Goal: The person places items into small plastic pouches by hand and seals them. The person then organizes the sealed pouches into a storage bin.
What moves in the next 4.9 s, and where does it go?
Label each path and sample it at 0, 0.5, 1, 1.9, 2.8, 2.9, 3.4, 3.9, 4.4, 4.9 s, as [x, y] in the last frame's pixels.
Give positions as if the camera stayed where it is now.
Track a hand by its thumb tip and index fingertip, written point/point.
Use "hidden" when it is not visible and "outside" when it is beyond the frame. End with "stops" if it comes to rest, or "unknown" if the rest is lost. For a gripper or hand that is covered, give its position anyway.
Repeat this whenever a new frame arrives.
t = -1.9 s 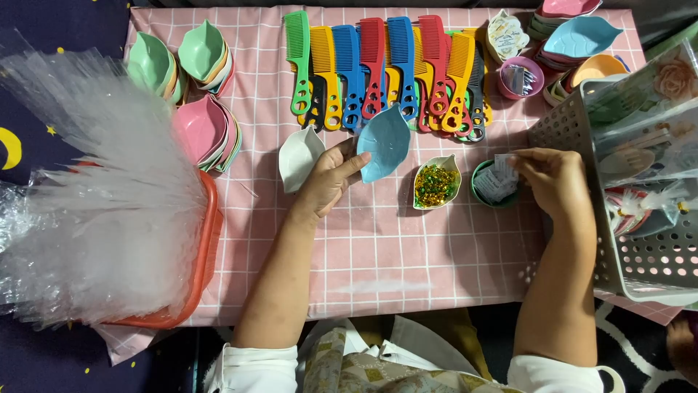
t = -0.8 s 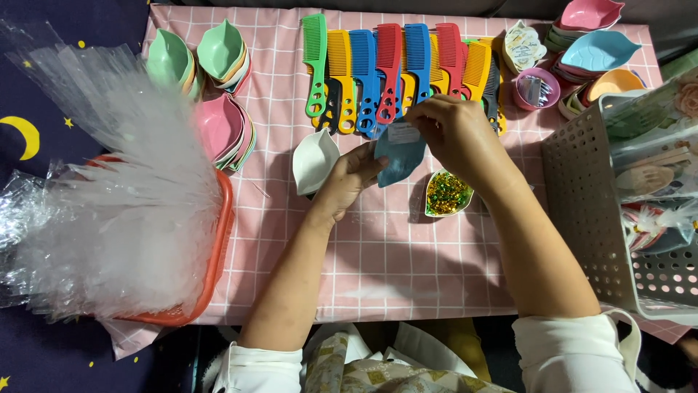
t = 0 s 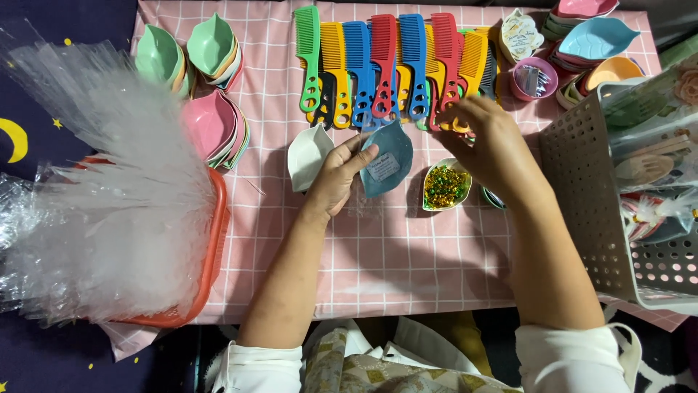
blue leaf-shaped dish: [387, 158] [388, 160] [399, 159] [442, 109] [444, 114] [440, 123] [450, 127] [449, 107] stops
clear plastic pouch: [381, 175] [383, 175] [397, 167] [447, 89] [444, 95] [441, 104] [449, 116] [448, 97] stops
small white paper label: [383, 167] [384, 169] [394, 165] [435, 134] [428, 129] [425, 139] [436, 141] [435, 122] [437, 130] [438, 124]
left hand: [381, 147]/[386, 132] [384, 146]/[390, 133] [385, 143]/[395, 124] [415, 50]/[422, 46] [422, 61]/[425, 63] [422, 61]/[426, 62] [437, 81]/[443, 67] [427, 73]/[430, 68] [432, 66]/[434, 66] [427, 71]/[430, 66]
right hand: [438, 138]/[441, 125] [450, 187]/[453, 182] [431, 146]/[430, 135] [493, 43]/[497, 47] [449, 71]/[461, 61] [447, 76]/[458, 48] [441, 73]/[457, 46] [437, 74]/[453, 32] [443, 57]/[438, 50] [444, 58]/[450, 36]

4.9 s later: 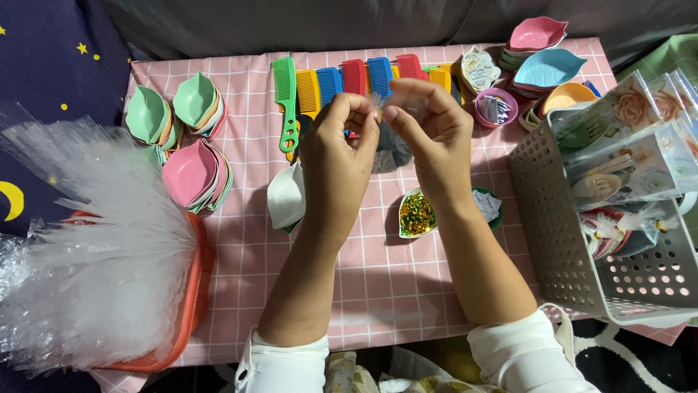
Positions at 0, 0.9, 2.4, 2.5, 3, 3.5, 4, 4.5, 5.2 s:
blue leaf-shaped dish: [392, 148] [393, 147] [407, 136] [410, 135] [401, 166] [365, 151] [367, 153] [364, 147] [368, 131]
clear plastic pouch: [389, 142] [392, 140] [404, 129] [407, 129] [402, 157] [363, 142] [364, 141] [360, 139] [362, 125]
small white paper label: [384, 162] hidden [412, 142] [416, 139] [391, 183] [371, 174] [370, 175] [374, 166] [383, 144]
left hand: [370, 116]/[371, 112] [386, 112]/[382, 110] [379, 105]/[382, 106] [385, 106]/[391, 104] [406, 119]/[432, 107] [343, 91]/[371, 92] [342, 93]/[372, 84] [333, 89]/[364, 89] [315, 90]/[343, 96]
right hand: [379, 107]/[383, 87] [392, 99]/[379, 98] [386, 112]/[386, 103] [387, 111]/[395, 100] [415, 107]/[418, 101] [426, 90]/[411, 85] [392, 139]/[383, 103] [407, 137]/[404, 101] [377, 184]/[376, 186]

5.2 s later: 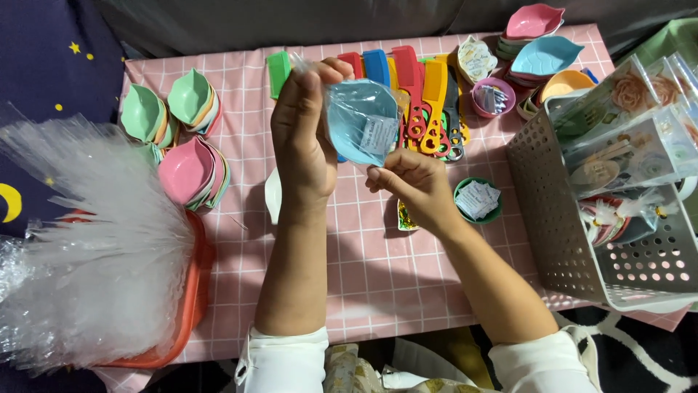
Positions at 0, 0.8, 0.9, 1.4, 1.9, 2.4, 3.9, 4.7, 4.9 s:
blue leaf-shaped dish: [362, 121] [350, 136] [352, 136] [360, 140] [377, 183] [373, 178] [366, 150] [384, 160] [389, 153]
clear plastic pouch: [356, 116] [346, 129] [348, 128] [355, 133] [380, 176] [376, 173] [367, 143] [385, 155] [390, 148]
small white paper label: [377, 134] [363, 154] [365, 155] [370, 159] [362, 200] [358, 193] [361, 164] [378, 174] hidden
gold twist tie: hidden hidden hidden hidden [427, 137] [411, 133] [421, 135] [404, 117] [403, 114]
left hand: [306, 79]/[335, 86] [299, 79]/[327, 89] [302, 78]/[329, 89] [319, 79]/[348, 89] [414, 123]/[424, 140] [408, 128]/[417, 141] [378, 102]/[386, 110] [395, 117]/[403, 110] [392, 116]/[401, 104]
right hand: [373, 175]/[373, 178] [420, 194]/[424, 191] [419, 193]/[414, 182] [423, 193]/[419, 189] [428, 148]/[430, 135] [407, 148]/[416, 141] [420, 146]/[419, 141] [404, 127]/[408, 122] [407, 120]/[412, 118]

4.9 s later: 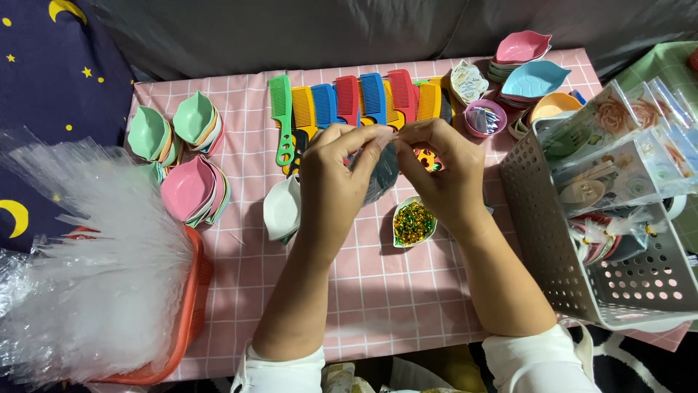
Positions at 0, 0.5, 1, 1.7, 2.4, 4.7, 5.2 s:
blue leaf-shaped dish: [381, 175] [382, 162] [411, 177] [398, 192] [390, 207] outside [662, 275]
clear plastic pouch: [382, 169] [385, 159] [413, 172] [398, 187] [390, 199] outside [667, 273]
small white paper label: hidden hidden hidden [381, 210] [384, 223] [686, 294] [646, 284]
gold twist tie: [394, 138] [405, 138] [423, 148] [406, 147] [395, 152] hidden hidden
left hand: [383, 140]/[392, 129] [396, 140]/[399, 131] [408, 153]/[420, 150] [405, 148]/[402, 139] [396, 137]/[396, 133] [199, 303]/[216, 173] [201, 300]/[208, 180]
right hand: [398, 143]/[403, 142] [412, 143]/[411, 143] [437, 141]/[434, 145] [413, 152]/[405, 139] [391, 155]/[392, 150] outside outside

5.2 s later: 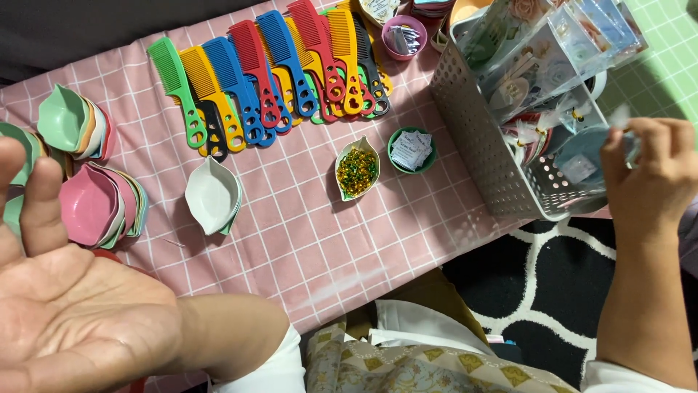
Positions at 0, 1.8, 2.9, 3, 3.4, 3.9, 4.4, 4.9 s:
blue leaf-shaped dish: [589, 156] [556, 182] stops
clear plastic pouch: [593, 153] [560, 181] stops
small white paper label: [577, 168] [536, 189] stops
white leaf-shaped dish: [212, 195] [212, 195] [213, 198] [212, 200] [218, 168] [262, 121] [282, 89] [280, 135]
clear plastic pouch: hidden hidden [238, 385] [240, 366] [236, 257] [268, 231] [260, 206] [279, 183]
left hand: outside/[4, 208] outside outside outside [216, 239]/[226, 230] [234, 179]/[239, 177] [258, 144]/[261, 144] [251, 132]/[242, 112]
right hand: [620, 126]/[630, 129] [393, 175]/[404, 179] [218, 170]/[222, 169] [216, 173]/[219, 170] [229, 143]/[221, 134] [275, 77]/[266, 69] [300, 47]/[294, 37] [283, 102]/[279, 87]

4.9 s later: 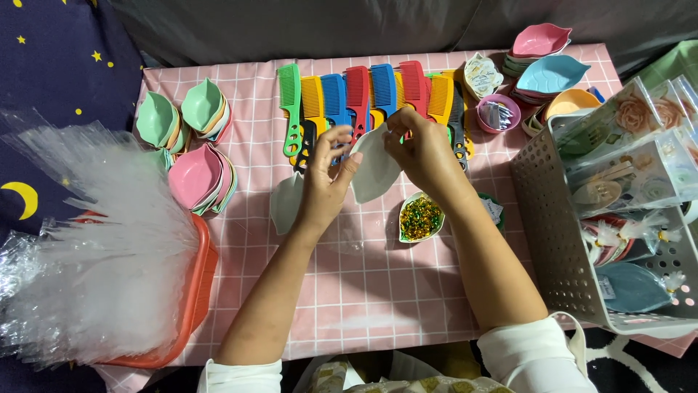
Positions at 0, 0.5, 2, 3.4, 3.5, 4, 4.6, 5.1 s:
white leaf-shaped dish: [375, 164] [371, 176] [368, 183] [399, 120] [392, 111] [369, 112] [399, 124] [407, 132]
clear plastic pouch: [362, 203] [364, 204] [367, 206] [398, 104] [394, 98] [373, 90] [398, 102] [401, 112]
small white paper label: hidden hidden [432, 150] [390, 139] [385, 134] [364, 131] [392, 140] [402, 143]
left hand: [356, 154]/[353, 137] [358, 181]/[363, 179] [358, 183]/[362, 180] [362, 90]/[386, 57] [360, 73]/[380, 54] [331, 59]/[356, 50] [362, 65]/[371, 64] [369, 82]/[369, 80]
right hand: [387, 138]/[387, 126] [381, 145]/[371, 135] [447, 155]/[445, 141] [436, 72]/[439, 73] [436, 68]/[446, 69] [459, 57]/[455, 41] [419, 72]/[428, 48] [391, 88]/[396, 69]

